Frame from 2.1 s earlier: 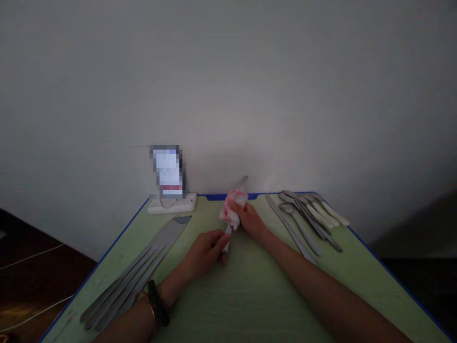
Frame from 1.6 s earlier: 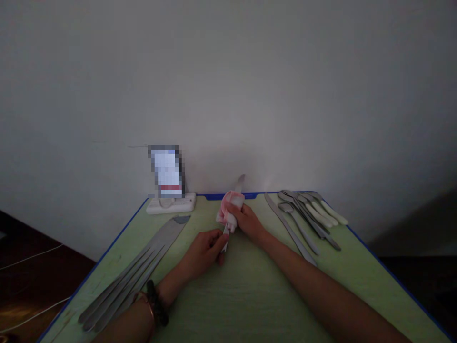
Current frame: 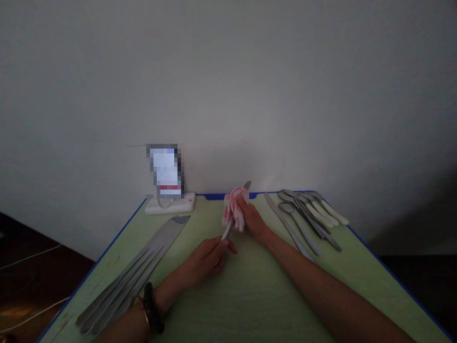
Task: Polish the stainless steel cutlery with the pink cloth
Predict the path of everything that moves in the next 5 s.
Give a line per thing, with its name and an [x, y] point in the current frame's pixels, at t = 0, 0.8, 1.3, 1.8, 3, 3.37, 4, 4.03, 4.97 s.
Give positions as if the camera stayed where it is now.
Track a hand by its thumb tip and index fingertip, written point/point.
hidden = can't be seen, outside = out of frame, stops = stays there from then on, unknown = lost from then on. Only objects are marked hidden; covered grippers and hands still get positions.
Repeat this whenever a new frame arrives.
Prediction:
stainless steel table knife: [234, 217] [234, 221] [235, 221] [239, 228] [237, 224] [238, 220] [235, 211] stops
pink and white cloth: [235, 207] [236, 202] [240, 201] [252, 197] [242, 205] [237, 220] [231, 224] [230, 224] [236, 215]
left hand: [229, 239]/[235, 253] [233, 242]/[237, 253] [233, 246]/[236, 258] [236, 253]/[236, 268] [237, 263]/[237, 264] [233, 249]/[224, 267] [232, 248]/[228, 264] [232, 248]/[228, 265] [230, 242]/[231, 256]
right hand: [239, 193]/[230, 214] [242, 191]/[237, 203] [240, 194]/[235, 206] [257, 183]/[249, 190] [240, 197]/[237, 211] [234, 208]/[234, 226] [226, 216]/[232, 226] [225, 216]/[232, 227] [233, 206]/[235, 219]

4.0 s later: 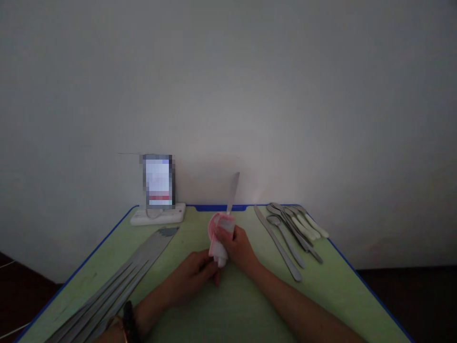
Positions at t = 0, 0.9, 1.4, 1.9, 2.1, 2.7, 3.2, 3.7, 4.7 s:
stainless steel table knife: [226, 223] [228, 224] [229, 225] [230, 224] [229, 224] [231, 225] [226, 224] [233, 247] [231, 229]
pink and white cloth: [221, 236] [227, 227] [226, 230] [225, 233] [226, 233] [225, 238] [221, 238] [233, 226] [230, 225]
left hand: [222, 261]/[217, 280] [220, 255]/[221, 270] [215, 244]/[216, 266] [222, 254]/[219, 261] [225, 263]/[221, 263] [219, 259]/[220, 271] [223, 265]/[221, 279] [225, 286]/[222, 294] [226, 263]/[222, 283]
right hand: [217, 228]/[222, 239] [225, 218]/[226, 231] unknown

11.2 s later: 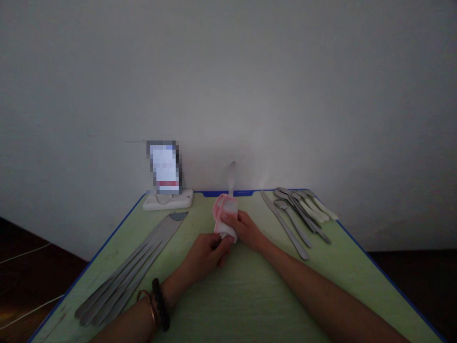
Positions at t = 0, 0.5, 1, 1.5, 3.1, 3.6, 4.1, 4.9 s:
stainless steel table knife: [230, 203] [229, 204] [236, 216] [233, 227] [234, 216] [237, 224] [237, 218] [246, 221]
pink and white cloth: [226, 215] [225, 217] [236, 206] [240, 202] [235, 207] [245, 200] [248, 200] [253, 201]
left hand: [232, 236]/[226, 257] [232, 237]/[226, 258] [234, 250]/[223, 265] [235, 249]/[224, 270] [231, 246]/[225, 256] [227, 247]/[225, 249] [226, 240]/[225, 243] [236, 251]/[234, 254]
right hand: [222, 215]/[226, 226] [221, 216]/[226, 227] [233, 201]/[231, 213] [238, 196]/[235, 208] [233, 202]/[234, 215] [243, 197]/[240, 206] unknown

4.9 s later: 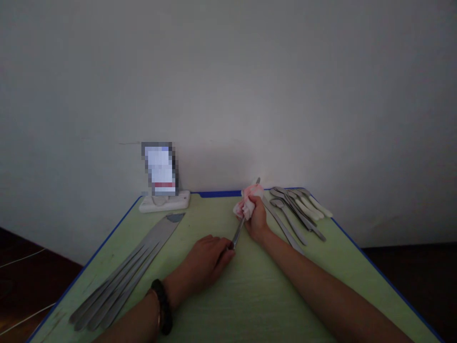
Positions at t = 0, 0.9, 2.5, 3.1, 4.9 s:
stainless steel table knife: [242, 220] [231, 204] [224, 214] [223, 216] [231, 225]
pink and white cloth: [248, 200] [225, 214] [222, 216] [220, 216] [238, 203]
left hand: [232, 250]/[231, 253] [220, 237]/[221, 243] [229, 239]/[221, 255] [229, 240]/[225, 248] [229, 244]/[227, 254]
right hand: [249, 196]/[245, 202] [222, 209]/[221, 225] [220, 211]/[219, 224] [218, 211]/[220, 225] [236, 198]/[236, 209]

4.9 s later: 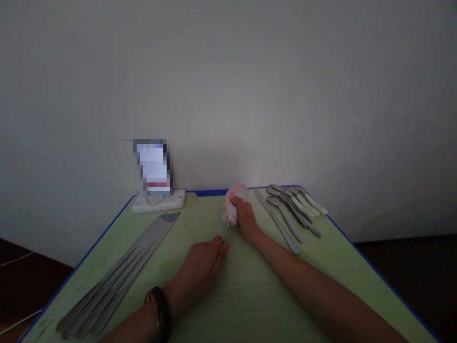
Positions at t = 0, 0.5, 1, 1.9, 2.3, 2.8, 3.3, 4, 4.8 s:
stainless steel table knife: [228, 224] [231, 222] [236, 218] [221, 213] [225, 224] [222, 217] [228, 216] [228, 212] [229, 209]
pink and white cloth: [235, 202] [239, 199] [232, 204] [219, 215] [236, 198] [231, 200] [235, 199] [230, 203] [231, 203]
left hand: [226, 244]/[224, 254] [225, 243]/[221, 260] [226, 244]/[216, 269] [219, 233]/[215, 257] [220, 233]/[220, 260] [222, 233]/[217, 252] [225, 240]/[220, 257] [225, 238]/[217, 258] [225, 235]/[227, 248]

